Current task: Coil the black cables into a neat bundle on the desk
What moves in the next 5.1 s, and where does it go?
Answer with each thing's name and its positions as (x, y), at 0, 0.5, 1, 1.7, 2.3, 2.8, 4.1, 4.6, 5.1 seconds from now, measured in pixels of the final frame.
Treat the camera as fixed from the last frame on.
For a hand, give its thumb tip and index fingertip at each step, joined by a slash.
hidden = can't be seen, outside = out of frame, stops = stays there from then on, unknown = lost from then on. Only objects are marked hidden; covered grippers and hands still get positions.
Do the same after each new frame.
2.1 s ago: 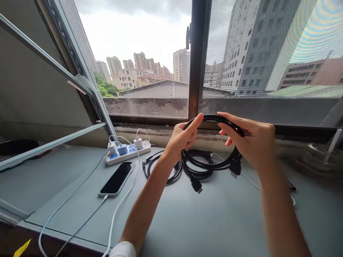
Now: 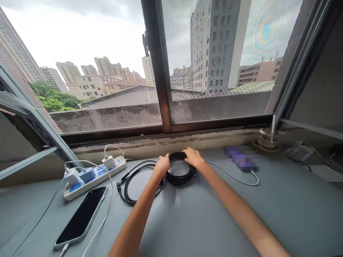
black cable: (180, 166) (180, 165) (181, 169) (175, 175) stops
black cable: (140, 183) (140, 183) (140, 183) (140, 183) (140, 183) (135, 173) (111, 167) (141, 167) (139, 160)
left hand: (165, 166)/(168, 155) (175, 158)/(173, 148) (179, 159)/(179, 151) (163, 153)/(160, 161) (161, 166)/(157, 170) (149, 151)/(148, 155) (161, 130)/(154, 119) (168, 132)/(168, 127) (164, 134)/(162, 124)
right hand: (184, 158)/(184, 154) (183, 155)/(185, 153) (182, 157)/(184, 154) (185, 130)/(186, 133) (189, 125)/(188, 128) (189, 127)/(188, 131) (153, 185)/(152, 170) (163, 162)/(162, 156) (153, 170)/(145, 153)

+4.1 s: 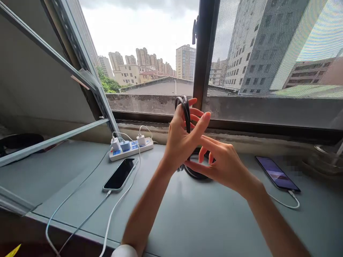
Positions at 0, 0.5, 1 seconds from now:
black cable: (184, 128) (200, 138) (199, 131)
left hand: (208, 113)/(200, 102) (212, 117)/(208, 113) (208, 117)/(203, 109)
right hand: (186, 163)/(187, 150) (199, 145)/(199, 139) (192, 148)/(184, 133)

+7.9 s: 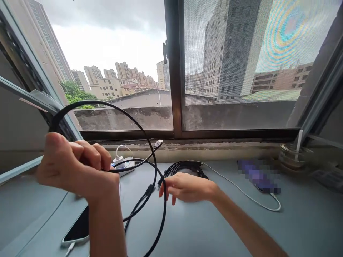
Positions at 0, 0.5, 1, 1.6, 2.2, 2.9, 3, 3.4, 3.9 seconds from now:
black cable: (121, 168) (123, 163) (172, 142) (206, 170) (198, 171) (218, 157) (220, 154) (206, 160) (245, 152)
right hand: (168, 191)/(163, 201) (164, 187)/(157, 183) (246, 124)/(235, 119) (265, 124)/(252, 119) (285, 131)/(277, 127) (282, 114)/(288, 102) (275, 118)/(291, 102) (219, 153)/(216, 128) (294, 131)/(292, 115)

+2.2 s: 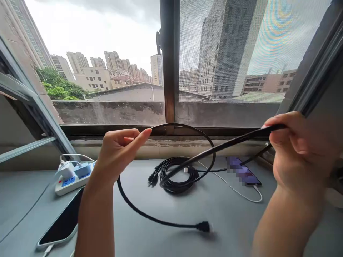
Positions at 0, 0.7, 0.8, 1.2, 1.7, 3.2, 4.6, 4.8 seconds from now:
black cable: (188, 168) (208, 154) (210, 150) (196, 157) (233, 149) (184, 152) (190, 158) (183, 135)
left hand: (153, 133)/(133, 154) (191, 152)/(176, 146) (190, 145)/(173, 150) (172, 142)/(156, 159) (191, 149)/(188, 171) (177, 146)/(183, 142) unknown
right hand: (271, 128)/(264, 124) (269, 114)/(275, 102) (262, 117)/(277, 102) (209, 150)/(207, 124) (279, 129)/(277, 114) (185, 146)/(184, 134) (200, 174)/(178, 172) (201, 139)/(193, 126)

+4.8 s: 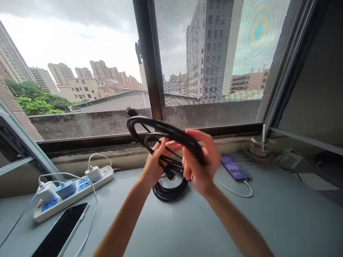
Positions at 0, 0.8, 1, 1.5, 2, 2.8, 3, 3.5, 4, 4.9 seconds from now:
black cable: (166, 143) (162, 151) (163, 152) (160, 151) (162, 152) (170, 158) (175, 160) (171, 158) (167, 163) (172, 180)
left hand: (169, 141)/(172, 141) (144, 132)/(148, 156) (151, 133)/(140, 157) (149, 135)/(131, 158) (145, 133)/(131, 160) (163, 142)/(148, 160) (174, 157)/(164, 162) (165, 150)/(166, 166) (157, 150)/(152, 167) (163, 178)/(158, 177)
right hand: (179, 147)/(173, 134) (174, 139)/(169, 129) (174, 140)/(168, 131) (174, 140)/(177, 118) (172, 140)/(178, 145) (170, 141)/(172, 141) (172, 145)/(174, 143) (169, 144)/(171, 143) (176, 148)/(171, 140) (176, 165)/(173, 164)

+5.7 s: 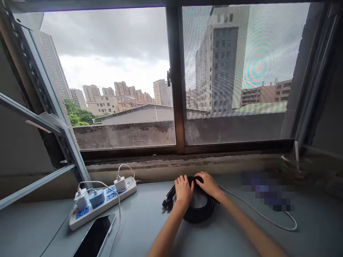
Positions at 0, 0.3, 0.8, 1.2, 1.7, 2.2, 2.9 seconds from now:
left hand: (191, 180)/(186, 179) (191, 180)/(186, 178) (191, 179)/(185, 175) (191, 178)/(184, 174) (190, 180)/(184, 175) (184, 184)/(181, 184) (177, 182)/(177, 186)
right hand: (197, 180)/(193, 178) (196, 179)/(193, 178) (195, 179)/(193, 177) (195, 178)/(193, 175) (193, 180)/(193, 177) (197, 181)/(198, 176) (207, 180)/(204, 177)

